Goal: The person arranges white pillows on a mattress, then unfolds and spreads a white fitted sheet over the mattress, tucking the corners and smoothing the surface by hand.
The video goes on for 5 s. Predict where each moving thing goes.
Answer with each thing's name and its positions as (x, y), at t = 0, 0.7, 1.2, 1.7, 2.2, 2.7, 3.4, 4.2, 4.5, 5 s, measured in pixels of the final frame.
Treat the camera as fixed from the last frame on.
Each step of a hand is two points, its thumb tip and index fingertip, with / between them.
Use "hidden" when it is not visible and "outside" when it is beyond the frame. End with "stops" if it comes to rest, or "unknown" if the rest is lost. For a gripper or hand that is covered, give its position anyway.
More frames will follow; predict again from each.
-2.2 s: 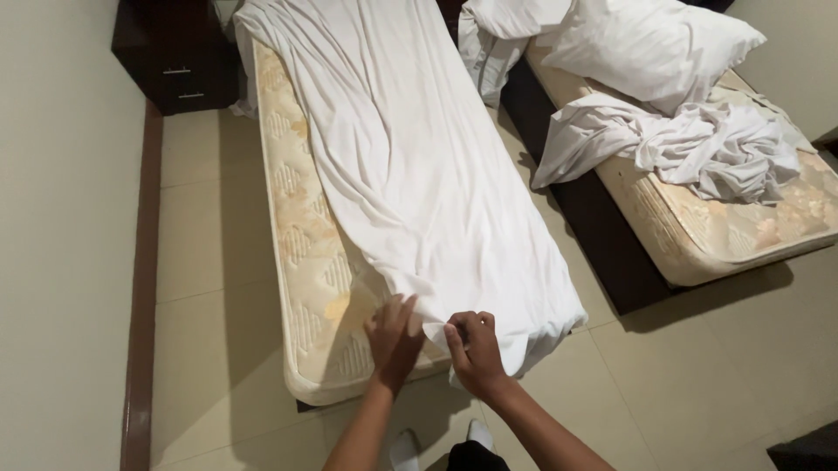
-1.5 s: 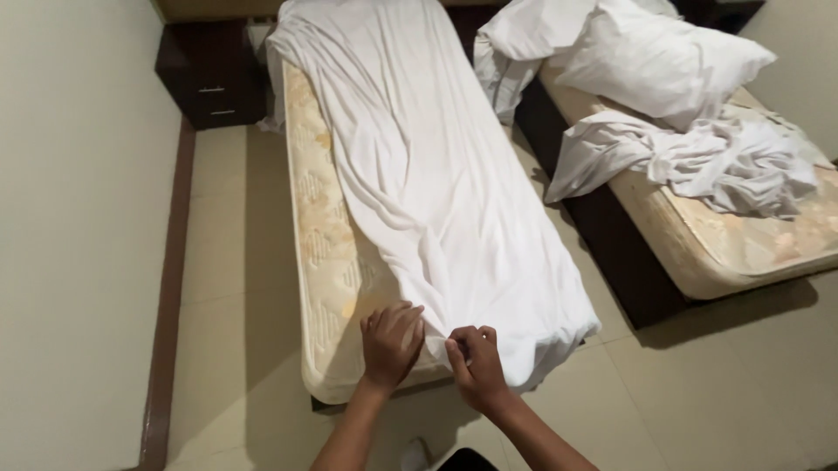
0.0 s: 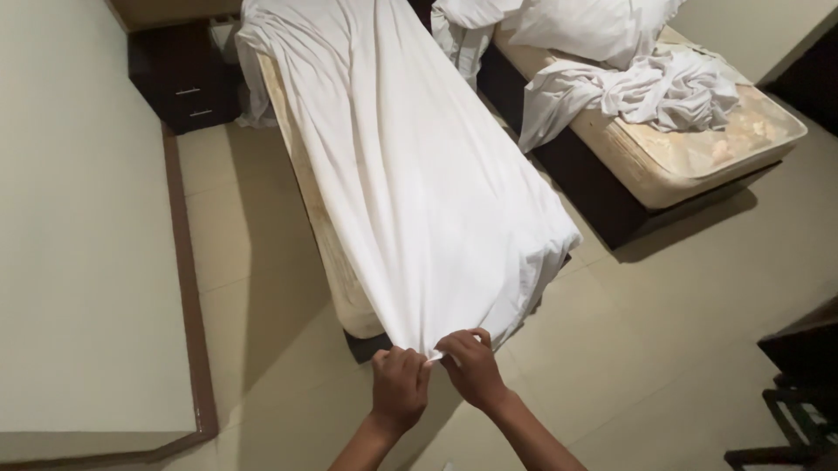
white fitted sheet: (419, 177) (354, 168) (319, 196) (277, 186) (309, 177) (335, 205) (414, 124) stops
left hand: (429, 364)/(424, 365) (303, 302)/(314, 291) (296, 395)/(299, 388) (247, 342)/(247, 335) (244, 435)/(246, 420) outside/(276, 463) (358, 420)/(358, 390) (578, 213)/(584, 191) (654, 181)/(660, 160) (686, 129)/(696, 107)
right hand: (445, 357)/(440, 350) (391, 351)/(387, 345) (333, 393)/(323, 381) (314, 385)/(307, 374) (324, 404)/(308, 387) (341, 437)/(328, 424) (373, 413)/(372, 390) (579, 216)/(585, 199) (648, 189)/(661, 167) (685, 138)/(697, 115)

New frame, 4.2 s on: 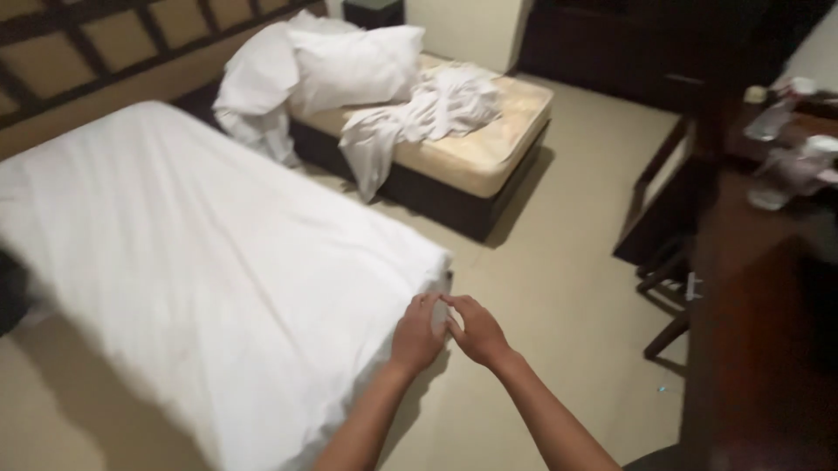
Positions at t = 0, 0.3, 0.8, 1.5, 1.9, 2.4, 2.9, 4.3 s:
white fitted sheet: (196, 268) (196, 268) (196, 268) (196, 268) (196, 268) (196, 268) (390, 165) (388, 156)
left hand: (444, 321)/(437, 292) (496, 244)/(490, 220) (494, 167)/(491, 144) (505, 83)/(501, 60) (473, 116)/(459, 105) (456, 158)/(440, 157) (437, 167)/(430, 166) (461, 189)/(455, 195)
right hand: (447, 319)/(444, 296) (495, 250)/(494, 223) (498, 173)/(496, 149) (507, 89)/(503, 69) (475, 119)/(463, 105) (458, 142)/(445, 136) (458, 145)/(446, 143) (472, 165)/(459, 166)

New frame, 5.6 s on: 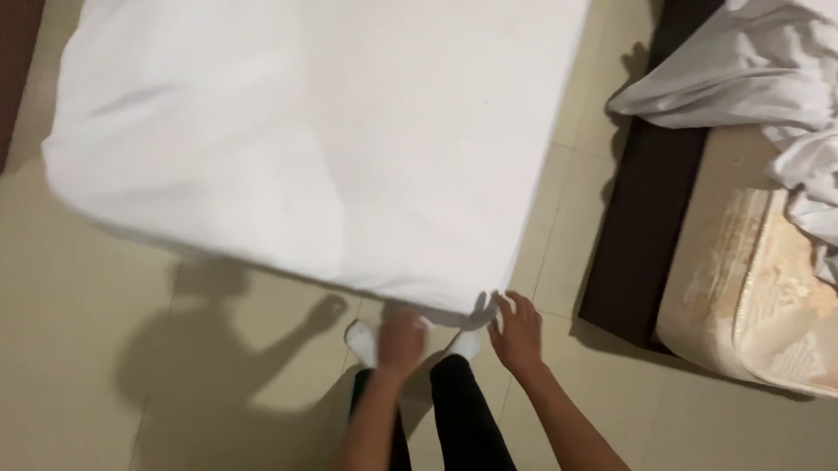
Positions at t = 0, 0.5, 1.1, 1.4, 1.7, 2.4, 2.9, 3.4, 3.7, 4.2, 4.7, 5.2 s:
white fitted sheet: (321, 131) (321, 131) (310, 27) (311, 20) (305, 14) (306, 5) (315, 30) (325, 32) (327, 27) (332, 28) (328, 30) (320, 37)
left hand: (422, 327)/(418, 321) (317, 254)/(300, 237) (284, 87)/(269, 46) (278, 132)/(271, 100) (279, 130)/(269, 95) (278, 126)/(267, 93) (278, 118)/(269, 85) (285, 124)/(276, 94) (285, 124)/(276, 94) (286, 125)/(275, 94) (286, 117)/(277, 87) (292, 112)/(280, 77)
right hand: (494, 323)/(496, 293) (395, 227)/(393, 194) (354, 111)/(360, 76) (330, 139)/(339, 108) (329, 140)/(336, 109) (326, 130)/(333, 100) (326, 133)/(335, 104) (332, 138)/(343, 111) (331, 134)/(341, 107) (330, 135)/(340, 109) (327, 122)/(337, 96) (332, 112)/(340, 81)

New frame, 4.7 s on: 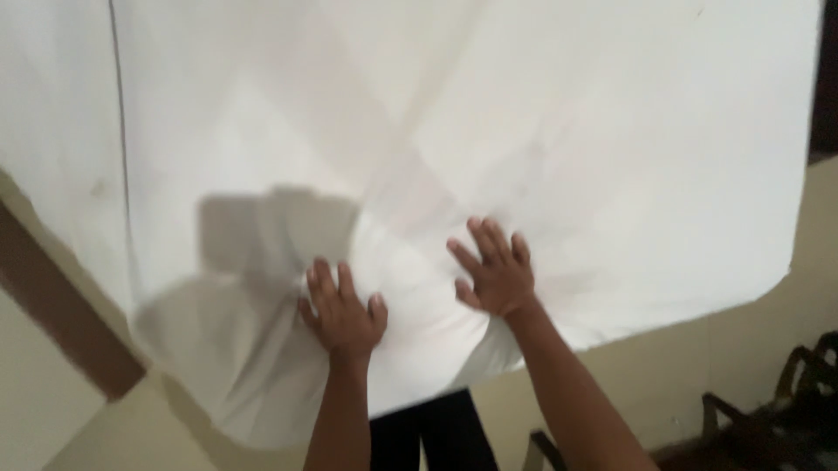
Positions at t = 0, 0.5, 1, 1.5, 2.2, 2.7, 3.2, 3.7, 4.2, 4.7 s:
white fitted sheet: (406, 170) (396, 182) (385, 204) (382, 224) (363, 288) (389, 298) (432, 312) (412, 323) (402, 304) (430, 316)
left hand: (373, 294)/(340, 266) (379, 284)/(341, 253) (385, 382)/(376, 344) outside outside outside outside outside outside outside
right hand: (456, 275)/(451, 238) (459, 261)/(448, 220) (470, 299)/(495, 256) outside/(368, 429) outside outside outside/(397, 470) outside outside outside

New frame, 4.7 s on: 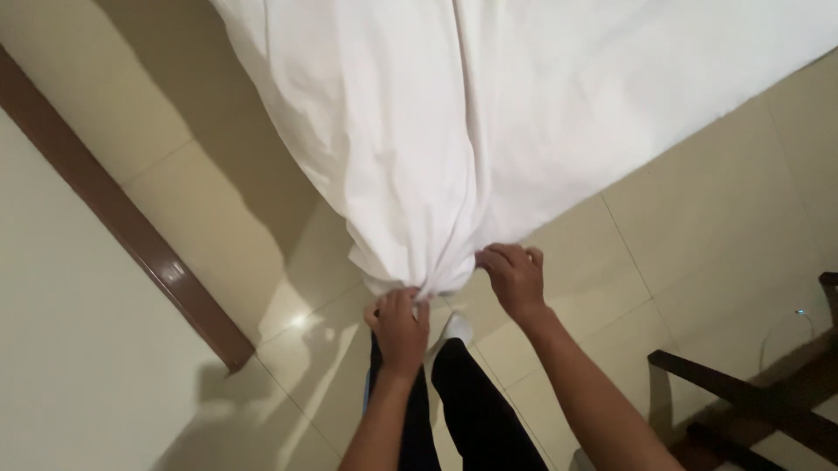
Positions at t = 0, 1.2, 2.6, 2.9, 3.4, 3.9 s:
white fitted sheet: (478, 98) (497, 70) outside outside outside outside
left hand: (427, 300)/(416, 294) (478, 194)/(463, 186) (458, 125)/(440, 91) (453, 124)/(434, 91) (453, 124)/(436, 88) (422, 148)/(418, 159)
right hand: (485, 260)/(481, 256) (551, 168)/(551, 151) (480, 116)/(486, 78) (477, 116)/(481, 79) (477, 122)/(481, 85) (486, 120)/(487, 107)

